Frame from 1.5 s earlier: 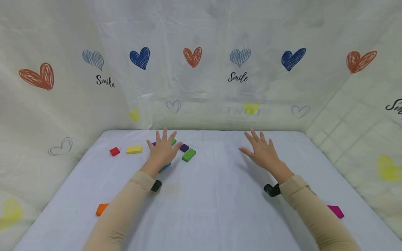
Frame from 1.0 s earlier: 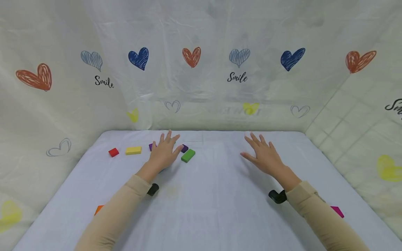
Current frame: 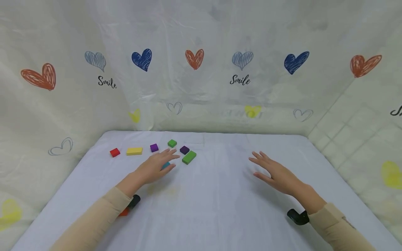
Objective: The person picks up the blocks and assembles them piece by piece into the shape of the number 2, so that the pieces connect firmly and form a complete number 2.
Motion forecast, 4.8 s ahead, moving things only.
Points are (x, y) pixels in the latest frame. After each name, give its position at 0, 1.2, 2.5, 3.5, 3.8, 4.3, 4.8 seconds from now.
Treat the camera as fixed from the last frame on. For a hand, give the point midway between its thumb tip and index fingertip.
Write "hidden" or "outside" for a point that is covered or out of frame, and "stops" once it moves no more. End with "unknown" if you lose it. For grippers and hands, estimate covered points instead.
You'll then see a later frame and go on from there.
long orange block: (124, 213) (124, 213) (124, 213) (112, 210) (110, 210) (109, 208) (112, 208)
magenta block: (336, 218) (336, 218) (336, 218) (332, 216) stops
left hand: (182, 162) (162, 176) (136, 193) (123, 212) (122, 213) stops
right hand: (257, 167) (281, 184) (313, 199) (327, 216) stops

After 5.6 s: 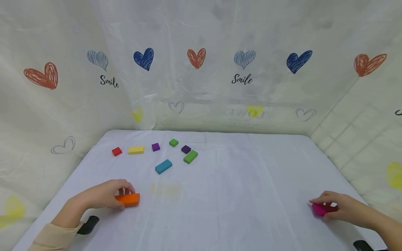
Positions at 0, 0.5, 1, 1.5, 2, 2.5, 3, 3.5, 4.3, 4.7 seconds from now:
long orange block: (126, 200) (131, 196) (136, 194) (143, 191) (150, 188) (160, 185) (169, 184) (174, 185) (181, 189) (185, 189)
magenta block: (325, 210) (318, 203) (307, 199) (299, 192) (289, 190) (279, 182) (271, 182) (259, 184) (246, 187) (240, 187)
left hand: (134, 203) (139, 200) (145, 198) (152, 194) (159, 191) (168, 188) (176, 186) (183, 187) (189, 191) (193, 193)
right hand: (322, 211) (317, 206) (305, 202) (298, 196) (289, 192) (278, 185) (269, 185) (259, 186) (246, 190) (240, 190)

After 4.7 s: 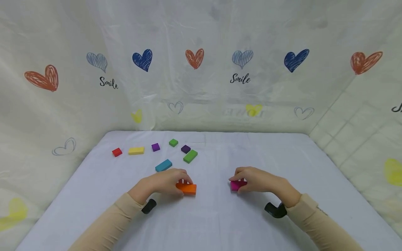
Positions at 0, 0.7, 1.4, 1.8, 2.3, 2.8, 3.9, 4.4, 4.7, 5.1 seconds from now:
long orange block: (185, 188) (190, 190) (194, 191) stops
magenta block: (239, 185) (230, 187) (225, 188) (224, 189) (224, 189) (225, 189) (222, 190) stops
left hand: (193, 191) (197, 193) (202, 193) (203, 195) (203, 195) (199, 194) stops
right hand: (239, 189) (231, 190) (225, 191) (224, 192) (224, 193) (229, 192) (226, 194) stops

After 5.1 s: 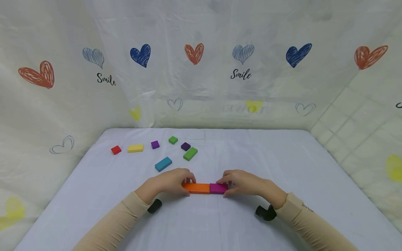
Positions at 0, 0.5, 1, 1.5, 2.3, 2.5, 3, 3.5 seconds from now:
left hand: (198, 191) (198, 191) (198, 191) (197, 186) (179, 162) (175, 158) (170, 156) (171, 160)

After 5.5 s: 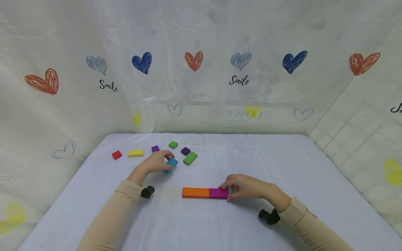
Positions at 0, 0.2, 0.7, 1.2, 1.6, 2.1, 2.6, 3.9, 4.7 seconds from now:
blue block: (170, 165) (173, 165) (178, 167) (184, 169) (187, 173) (190, 174) (192, 176) (193, 179) (193, 180)
left hand: (179, 164) (181, 164) (187, 166) (192, 168) (196, 171) (199, 173) (201, 175) stops

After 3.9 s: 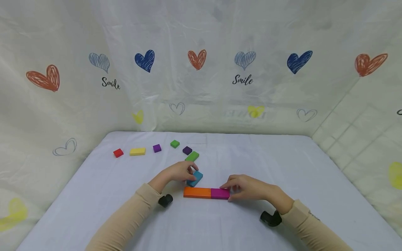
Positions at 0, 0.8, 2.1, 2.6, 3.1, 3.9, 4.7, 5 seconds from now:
left hand: (203, 176) (202, 177) (191, 161) (189, 158) (195, 157) stops

